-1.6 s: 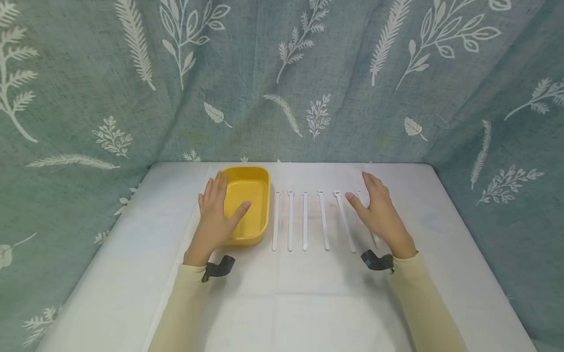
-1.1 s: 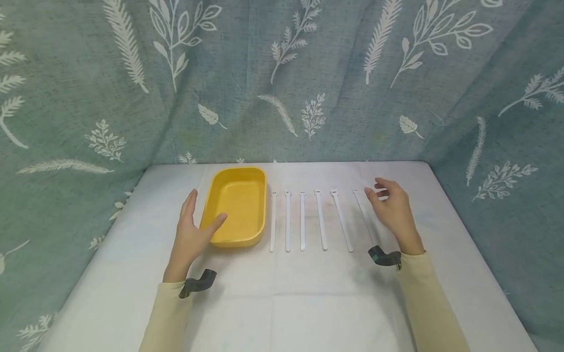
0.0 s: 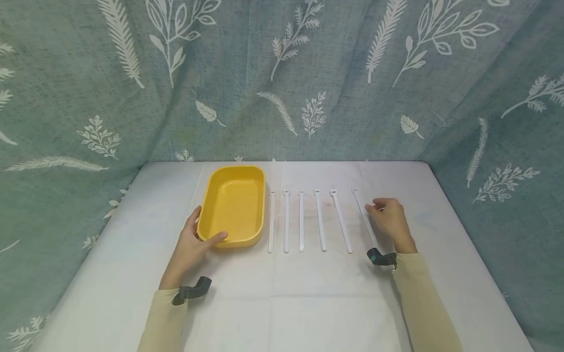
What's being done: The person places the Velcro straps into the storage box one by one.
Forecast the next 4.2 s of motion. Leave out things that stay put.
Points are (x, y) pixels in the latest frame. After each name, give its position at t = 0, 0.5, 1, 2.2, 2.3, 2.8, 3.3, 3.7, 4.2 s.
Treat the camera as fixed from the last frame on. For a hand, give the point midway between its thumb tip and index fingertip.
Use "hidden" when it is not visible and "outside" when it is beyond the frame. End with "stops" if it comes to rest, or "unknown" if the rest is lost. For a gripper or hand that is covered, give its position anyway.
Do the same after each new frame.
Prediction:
white Velcro strap: (365, 218) (365, 219) (364, 218) (359, 217) (359, 216) (353, 213) (340, 207) (326, 200) (306, 196)
right hand: (359, 204) (357, 210) (355, 214) (350, 212) (350, 212) (345, 207) (332, 202) (319, 195) (298, 191)

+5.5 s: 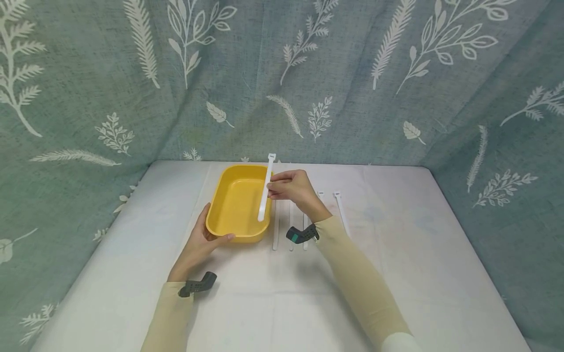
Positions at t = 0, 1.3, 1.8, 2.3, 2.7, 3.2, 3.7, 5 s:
white Velcro strap: (266, 188) (236, 195) (232, 199) (232, 202) (231, 204) (229, 207) stops
right hand: (259, 184) (228, 192) (224, 196) (223, 199) (222, 203) (221, 206) stops

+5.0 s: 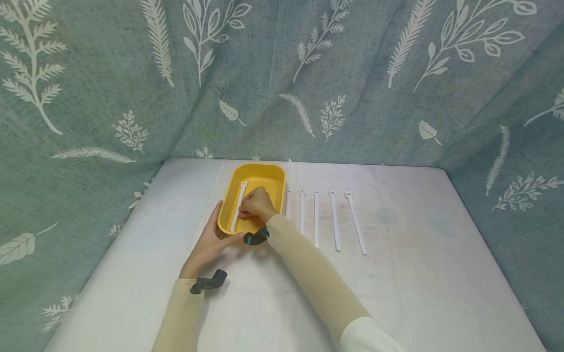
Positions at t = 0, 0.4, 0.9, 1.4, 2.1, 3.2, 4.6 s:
right hand: (230, 207) (230, 207) (231, 207) (235, 197) (245, 186) (327, 179) (351, 197)

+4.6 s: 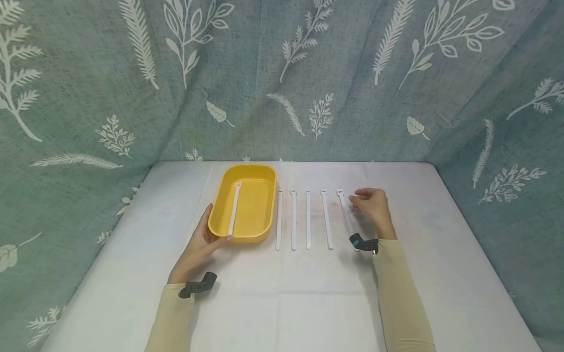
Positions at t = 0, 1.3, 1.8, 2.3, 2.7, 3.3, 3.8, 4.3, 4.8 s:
white Velcro strap: (347, 219) (344, 217) (344, 216) (345, 215) (345, 212) (342, 208) (334, 203) (323, 199) (315, 190)
right hand: (342, 195) (335, 209) (334, 213) (336, 210) (336, 206) (334, 201) (326, 195) (316, 191) (308, 184)

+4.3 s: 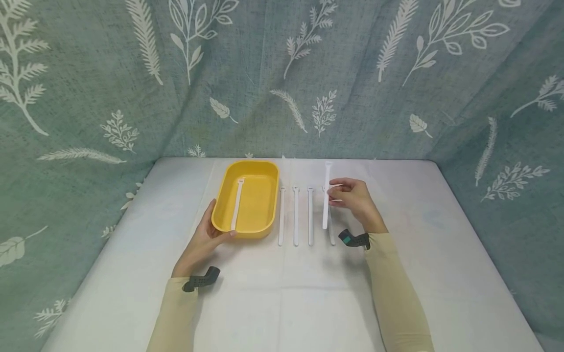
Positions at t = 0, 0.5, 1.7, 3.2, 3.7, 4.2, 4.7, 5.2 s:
white Velcro strap: (326, 196) (318, 187) (294, 178) (260, 176) (252, 181) (249, 186) (246, 191) (244, 194)
right hand: (319, 187) (311, 180) (286, 170) (252, 169) (244, 175) (241, 181) (239, 185) (238, 189)

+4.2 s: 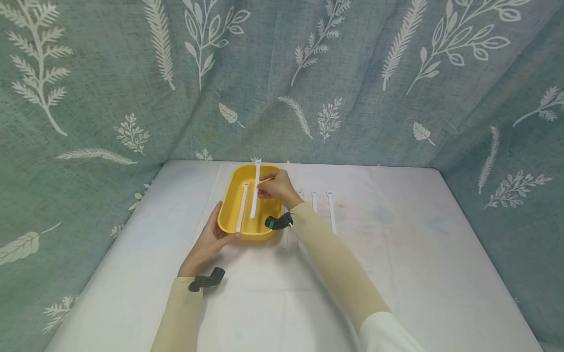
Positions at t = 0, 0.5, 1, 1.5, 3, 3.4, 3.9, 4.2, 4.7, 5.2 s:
white Velcro strap: (256, 189) (252, 193) (250, 197) (251, 199) (250, 206) stops
right hand: (248, 183) (245, 187) (244, 191) (244, 195) (245, 204) (245, 204) (244, 205) (242, 200) (239, 188) (247, 181)

